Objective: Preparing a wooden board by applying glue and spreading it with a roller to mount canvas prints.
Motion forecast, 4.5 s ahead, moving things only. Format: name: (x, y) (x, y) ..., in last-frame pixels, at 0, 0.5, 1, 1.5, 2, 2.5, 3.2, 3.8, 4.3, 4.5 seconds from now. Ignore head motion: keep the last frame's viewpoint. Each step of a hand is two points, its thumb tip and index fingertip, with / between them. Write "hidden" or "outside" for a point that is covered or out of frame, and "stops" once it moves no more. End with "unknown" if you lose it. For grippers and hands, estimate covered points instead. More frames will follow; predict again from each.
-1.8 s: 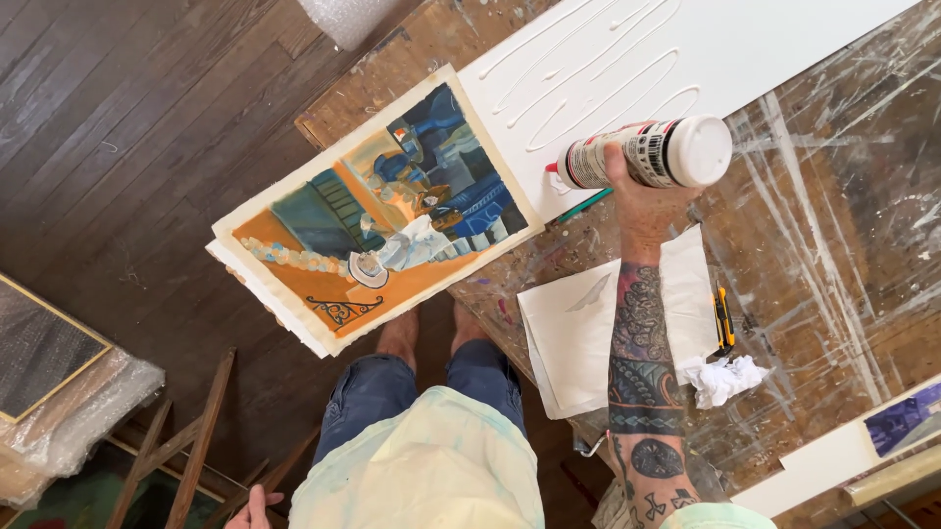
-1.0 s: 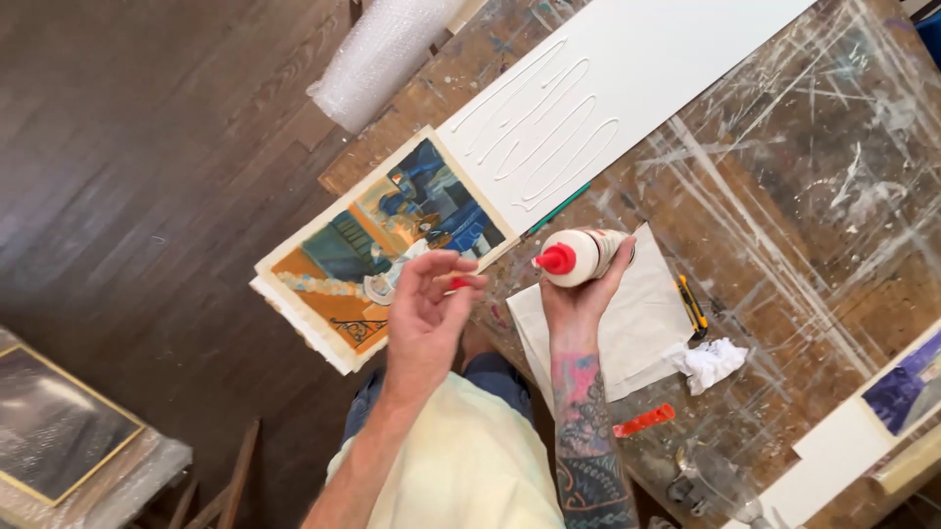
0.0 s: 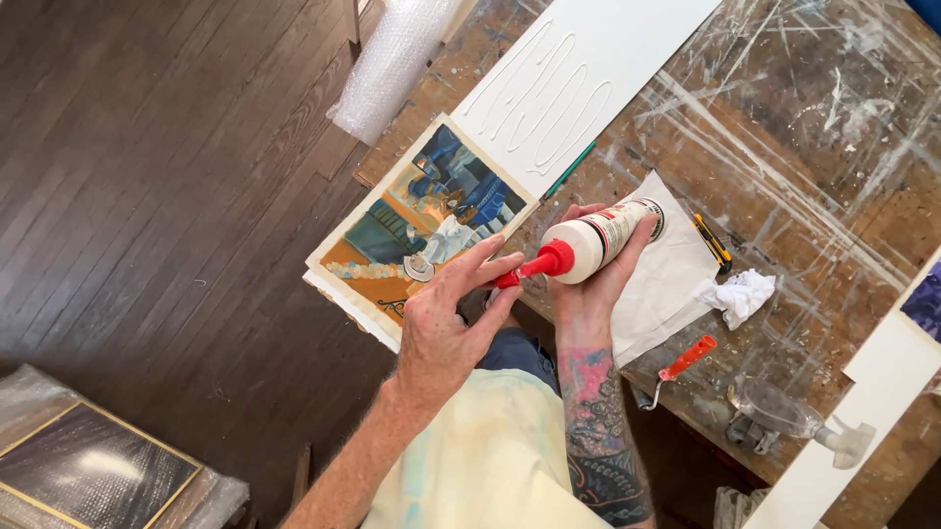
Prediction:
white glue bottle: (600, 240) (607, 252) (714, 250) (770, 180) (778, 171) (764, 169) stops
small red glue cap: (504, 279) (595, 284) (747, 249) (830, 169) (854, 155) (857, 158) (862, 163) (862, 163) hidden hidden
green pencil: (569, 170) (569, 170) (569, 170) (568, 162) (599, 175) (725, 229) (710, 230) stops
small roller with orange handle: (670, 372) (670, 372) (670, 372) (670, 372) (670, 372) (670, 372) (677, 419) (524, 270) (515, 203) (513, 191)
left hand: (520, 292)/(505, 236) (545, 278)/(557, 240) (565, 260)/(550, 262) (555, 200)/(562, 176) (587, 188)/(596, 164) (710, 220)/(722, 217) (412, 342)/(415, 358) (302, 302)/(307, 296) (387, 163)/(396, 147) (429, 120)/(440, 100)
right hand: (653, 218)/(601, 210) (667, 239)/(620, 230) (743, 232)/(718, 223) (787, 175)/(762, 159) (792, 181)/(755, 149) (676, 365)/(698, 371) (696, 423)/(702, 416) (508, 300)/(532, 268) (488, 230)/(511, 205) (482, 215)/(508, 194)

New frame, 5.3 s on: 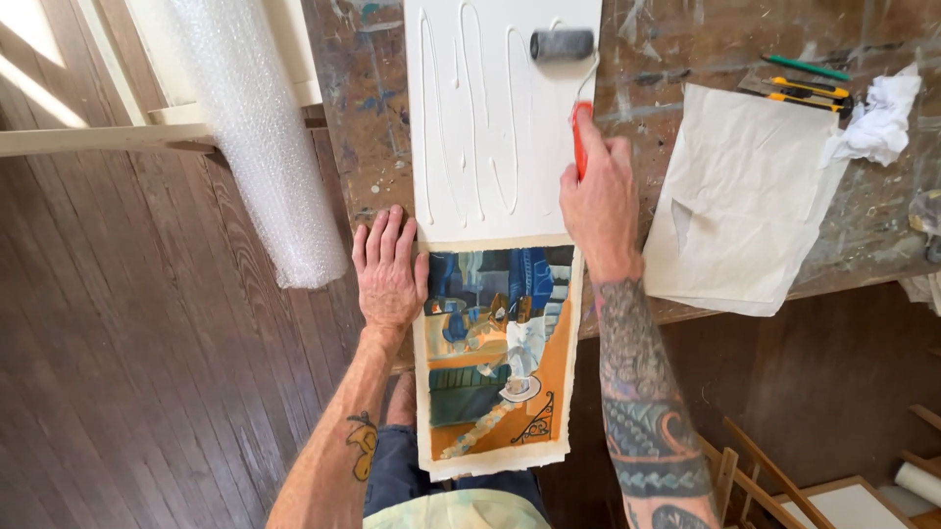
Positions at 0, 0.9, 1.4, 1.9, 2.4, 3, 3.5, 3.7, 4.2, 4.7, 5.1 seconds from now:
small roller with orange handle: (582, 109) (558, 249) (553, 70) (545, 253) (528, 221) (520, 142) (522, 174) (509, 270) (489, 174) (492, 70) (464, 280)
left hand: (427, 252)/(415, 220) (430, 259)/(414, 225) (431, 257)/(413, 221) (429, 259)/(413, 223) (432, 256)/(416, 220) (434, 257)/(416, 220) (433, 259)/(414, 220) (433, 260)/(417, 222) (431, 260)/(414, 220) (434, 261)/(413, 221) (425, 260)/(413, 244)
right hand: (572, 167)/(583, 115) (546, 294)/(556, 250) (538, 129)/(555, 74) (536, 305)/(547, 262) (520, 273)/(523, 228) (512, 184)/(513, 142) (518, 230)/(516, 171) (497, 327)/(500, 282) (478, 228)/(483, 178) (489, 120)/(488, 66) (447, 336)/(453, 288)

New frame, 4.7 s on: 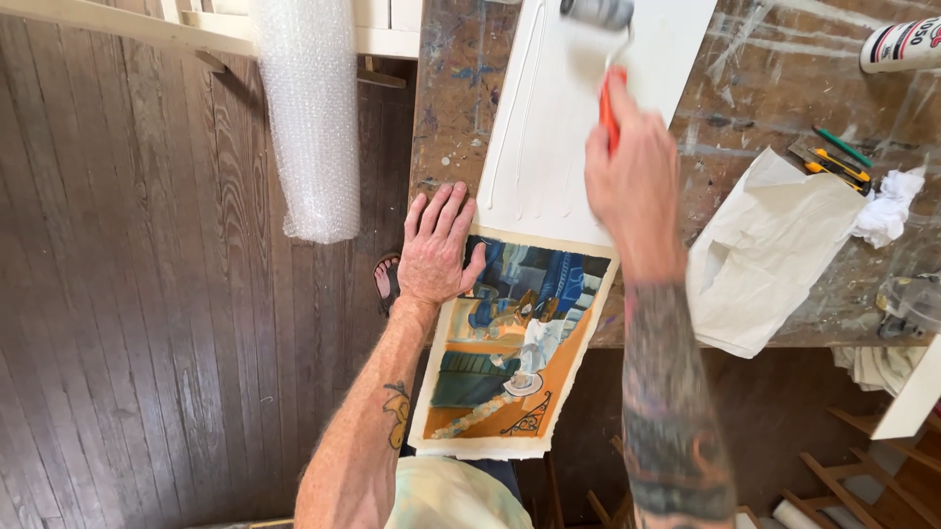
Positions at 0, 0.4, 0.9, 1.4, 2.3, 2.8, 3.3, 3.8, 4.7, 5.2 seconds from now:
small roller with orange handle: (613, 75) (519, 270) (549, 121) (539, 156) (541, 136) (563, 60) (522, 240) (588, 50) (601, 96) (593, 169)
left hand: (484, 243)/(473, 199) (477, 241)/(466, 222) stops
right hand: (606, 123)/(615, 70) (506, 321)/(515, 276) (527, 170)/(547, 121) (517, 204)/(542, 151) (524, 187)/(539, 139) (539, 110)/(559, 65) (502, 289)/(525, 246) (560, 104)/(591, 53) (571, 154)/(589, 101) (572, 212)/(594, 173)

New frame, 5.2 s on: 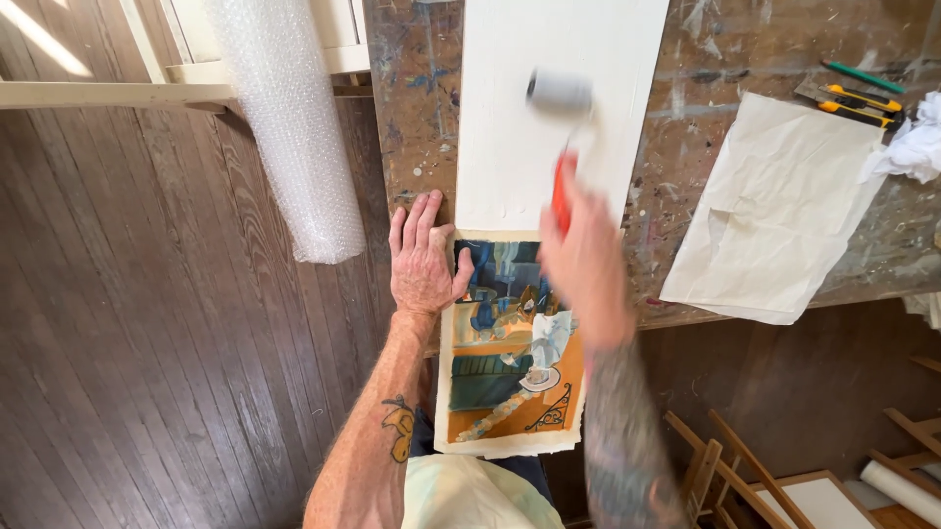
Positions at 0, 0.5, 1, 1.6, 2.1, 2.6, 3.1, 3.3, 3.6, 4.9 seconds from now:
small roller with orange handle: (566, 157) (573, 203) (620, 60) (606, 209) (637, 155) (673, 68) (617, 279) (639, 214) (647, 178) (698, 201)
left hand: (468, 248)/(452, 230) (467, 250)/(449, 231) (468, 252)/(450, 232) (467, 253)/(448, 232) (467, 253)/(447, 233) (470, 253)/(449, 232) (468, 255)/(447, 234) (471, 255)/(448, 234) (471, 253)/(449, 232) (555, 453)/(548, 437)
right hand: (549, 206)/(569, 160) (558, 255)/(574, 199) (599, 118)/(617, 64) (593, 251)/(607, 212) (627, 206)/(641, 160) (664, 117)/(672, 72) (601, 329)/(616, 284) (617, 260)/(633, 217) (633, 227)/(647, 186) (746, 222)/(703, 206)

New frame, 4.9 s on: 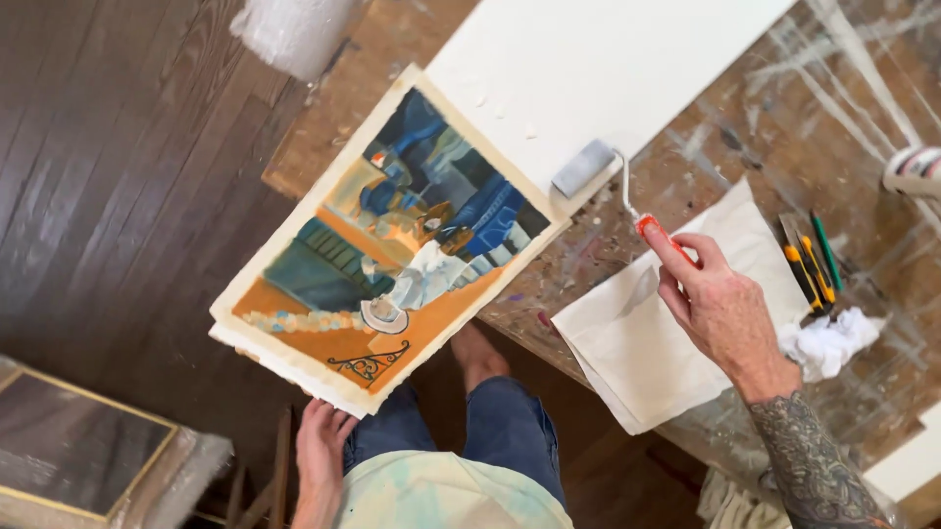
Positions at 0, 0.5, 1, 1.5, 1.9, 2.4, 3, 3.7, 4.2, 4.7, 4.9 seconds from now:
small roller with orange handle: (645, 223) (599, 167) (558, 116) (635, 220) (543, 109) (529, 93) (531, 90) (528, 102) (637, 230) (561, 137) (644, 227)
left hand: (328, 408)/(334, 391) (332, 407)/(335, 399) (328, 403)/(337, 389) (329, 403)/(339, 380) (329, 403)/(339, 377) (328, 404)/(340, 380) (329, 404)/(340, 379) (329, 402)/(339, 379) (328, 402)/(336, 379) (284, 390)/(289, 385) (265, 377)/(274, 365)
right hand: (670, 276)/(648, 228) (627, 220)/(601, 162) (590, 166)/(560, 114) (657, 266)/(637, 215) (572, 158)/(543, 105) (560, 141)/(530, 89) (564, 141)/(536, 90) (561, 150)/(532, 105) (659, 277)/(638, 227) (591, 183)/(560, 134) (666, 274)/(646, 224)

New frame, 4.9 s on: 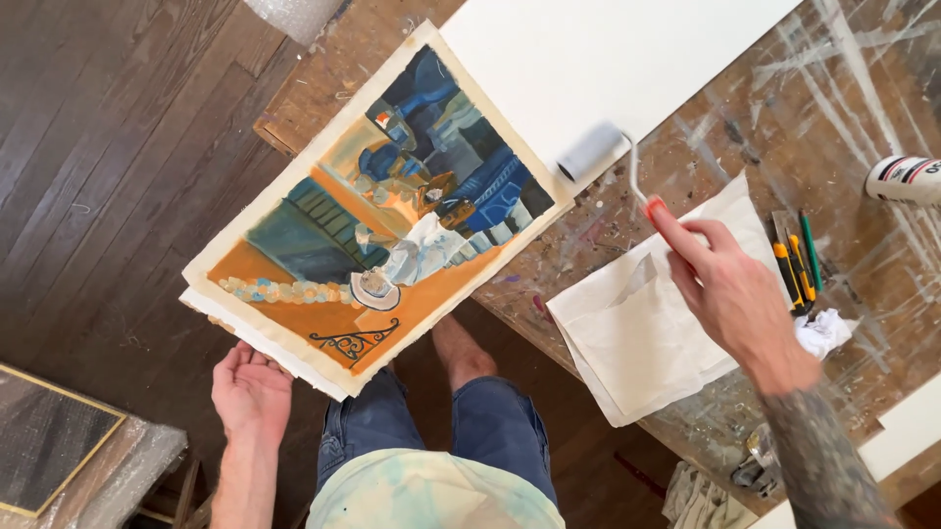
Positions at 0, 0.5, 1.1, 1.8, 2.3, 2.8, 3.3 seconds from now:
small roller with orange handle: (653, 207) (615, 268) (609, 166) (729, 62) (545, 218) (743, 45) (559, 216)
left hand: (238, 353)/(248, 341) (237, 357)/(255, 346) (177, 302)/(205, 285) (182, 284)/(211, 279) (216, 205)/(236, 209) (212, 215)/(239, 229) (226, 215)/(247, 229)
right hand: (671, 256)/(656, 204) (593, 319)/(620, 274) (563, 201)/(617, 170) (691, 85)/(744, 52) (493, 253)/(546, 219) (705, 75)/(751, 43) (511, 246)/(563, 216)

